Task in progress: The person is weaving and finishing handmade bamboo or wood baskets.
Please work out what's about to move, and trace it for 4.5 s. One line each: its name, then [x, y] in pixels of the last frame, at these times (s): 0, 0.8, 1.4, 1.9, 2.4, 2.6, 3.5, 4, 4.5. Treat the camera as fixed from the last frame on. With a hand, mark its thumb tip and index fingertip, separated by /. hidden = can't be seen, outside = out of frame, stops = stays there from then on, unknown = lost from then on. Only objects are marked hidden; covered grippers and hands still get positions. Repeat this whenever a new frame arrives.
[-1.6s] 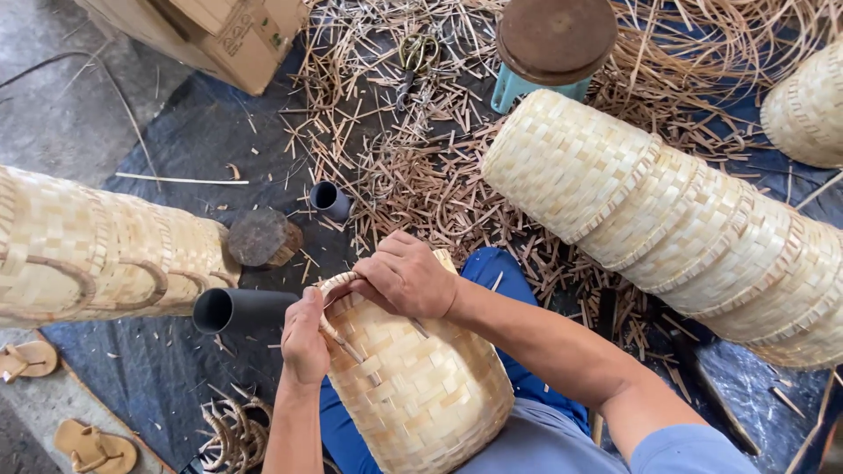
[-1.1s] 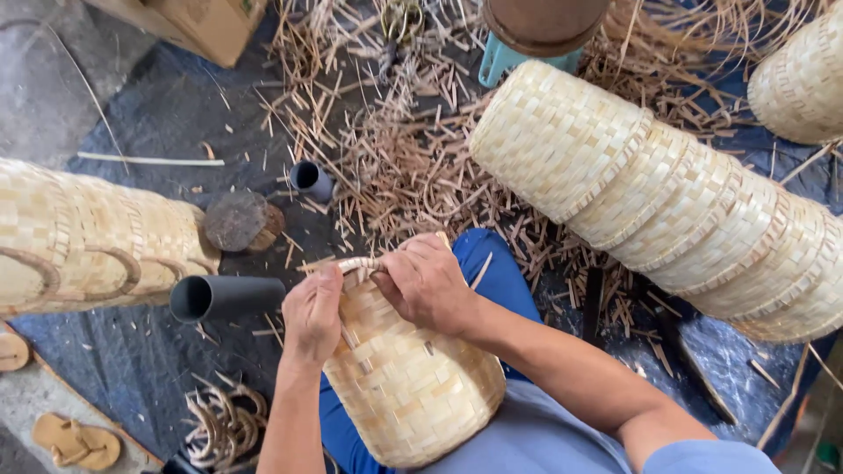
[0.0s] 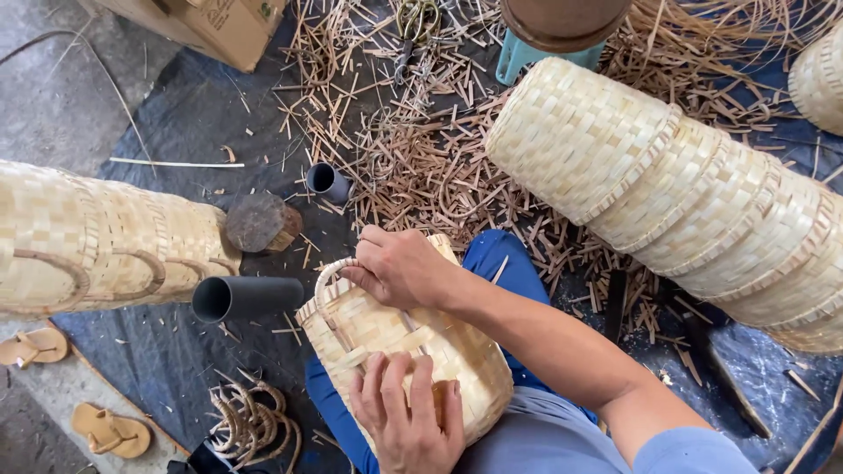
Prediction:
woven bamboo basket: [408, 349] [409, 349] [395, 373] [388, 372] [379, 382] [386, 379] [396, 371] [394, 372] [386, 367]
curved bamboo basket handle: [332, 271] [344, 274] [342, 286] [329, 289] [339, 276] [346, 274] [372, 239] [372, 238] [349, 266]
left hand: [452, 385]/[427, 361] [432, 363]/[387, 347] [325, 283]/[333, 283] [310, 282]/[320, 289] [322, 326]/[306, 288] [343, 325]/[317, 286] [356, 323]/[334, 285] [348, 328]/[337, 281] [377, 345]/[336, 277]
right hand: [344, 275]/[372, 268] [364, 282]/[376, 269] [332, 306]/[344, 292] [338, 305]/[327, 290] [338, 291]/[324, 270] [342, 289]/[339, 277] [373, 239]/[373, 249] [377, 223]/[368, 239] [356, 256]/[343, 255]

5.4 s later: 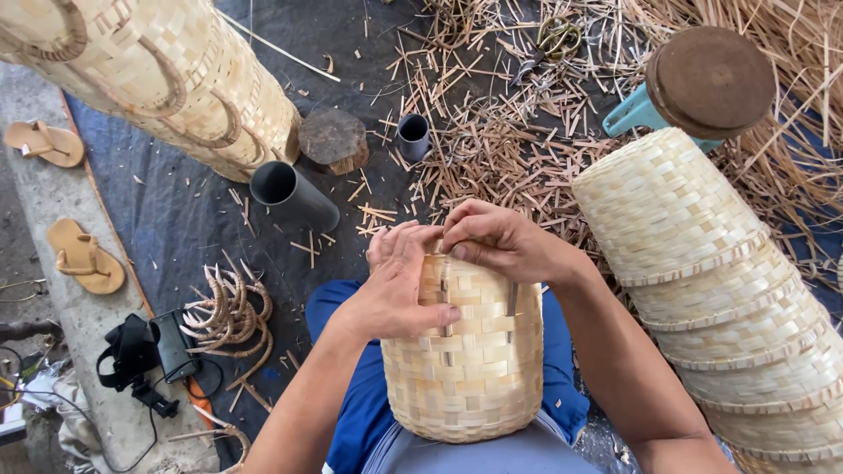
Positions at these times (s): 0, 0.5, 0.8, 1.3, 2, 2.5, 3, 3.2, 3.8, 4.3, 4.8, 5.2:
woven bamboo basket: [462, 342] [463, 330] [460, 330] [462, 332] [478, 343] [481, 347] [486, 340] [476, 314] [477, 312] stops
curved bamboo basket handle: [448, 250] [458, 233] [454, 230] [455, 241] [412, 249] [452, 233] [442, 226] [430, 222] [435, 224] [439, 229] [424, 224] [422, 221]
left hand: [456, 318]/[439, 226] [447, 352]/[419, 322] [433, 349]/[417, 322] [461, 376]/[447, 359] [440, 294]/[405, 249] [441, 243]/[445, 224] [462, 274]/[440, 238] [505, 359]/[494, 331] [508, 350]/[488, 327] [510, 354]/[489, 328] [511, 354]/[495, 330] [509, 349]/[490, 325]
right hand: [454, 255]/[442, 249] [448, 242]/[443, 229] [448, 230]/[444, 226] [450, 241]/[445, 234] [436, 269]/[433, 257] [463, 251]/[469, 226] [453, 233]/[470, 233] [441, 230]/[463, 229] [443, 233]/[465, 232] [450, 240]/[470, 234] [432, 229]/[459, 234] [430, 230]/[456, 235]

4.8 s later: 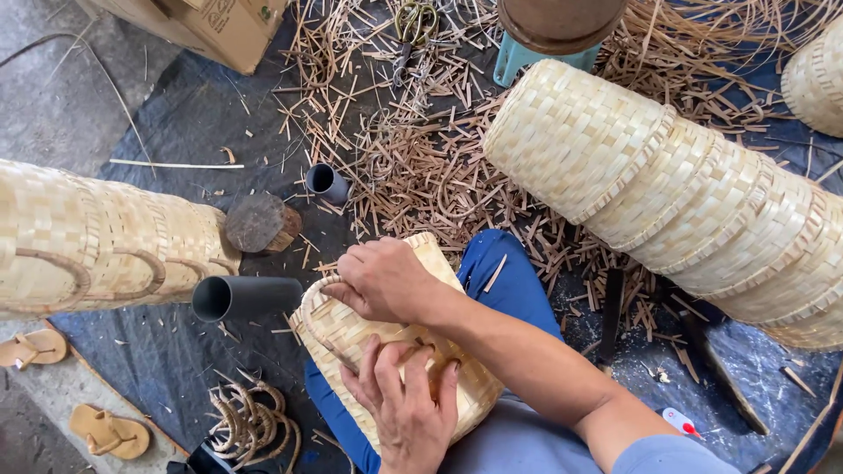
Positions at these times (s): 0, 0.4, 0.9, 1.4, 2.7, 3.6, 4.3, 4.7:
woven bamboo basket: [398, 342] [398, 342] [404, 354] [409, 371] [442, 356] [446, 354] [453, 338] [447, 337]
curved bamboo basket handle: [319, 288] [317, 287] [336, 291] [345, 295] [376, 374] [393, 384] [366, 383] [355, 378]
left hand: [454, 366]/[428, 351] [450, 363]/[420, 350] [411, 368]/[374, 357] [318, 297]/[338, 285] [388, 381]/[370, 366] [394, 391]/[381, 386] [423, 436]/[394, 389] [423, 415]/[396, 394]
right hand: [326, 291]/[358, 279] [327, 291]/[357, 281] [354, 296]/[367, 284] [351, 303]/[370, 295] [446, 294]/[431, 265] [464, 311]/[445, 266] [459, 277]/[440, 249] [447, 265]/[433, 248]

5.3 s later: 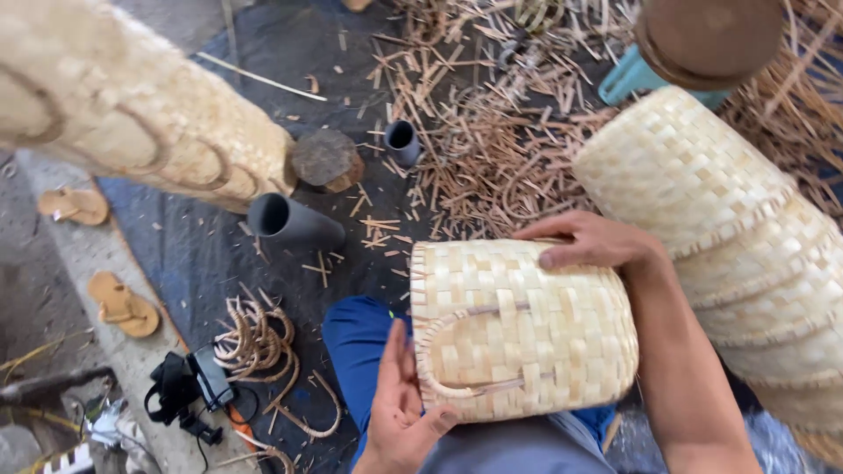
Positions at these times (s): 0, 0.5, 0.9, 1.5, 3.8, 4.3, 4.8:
woven bamboo basket: [522, 329] [504, 324] [509, 341] [501, 338] hidden hidden [330, 375]
curved bamboo basket handle: [424, 355] [412, 358] [439, 339] [437, 334] hidden hidden hidden
left hand: [455, 408]/[403, 324] [428, 393]/[401, 330] [441, 348]/[432, 330] [443, 345]/[432, 328] unknown
right hand: [538, 265]/[516, 238] [526, 268]/[506, 240] [523, 281]/[498, 248] [515, 285]/[492, 249] [521, 252]/[525, 247] [502, 237]/[498, 222] [414, 343]/[389, 283]

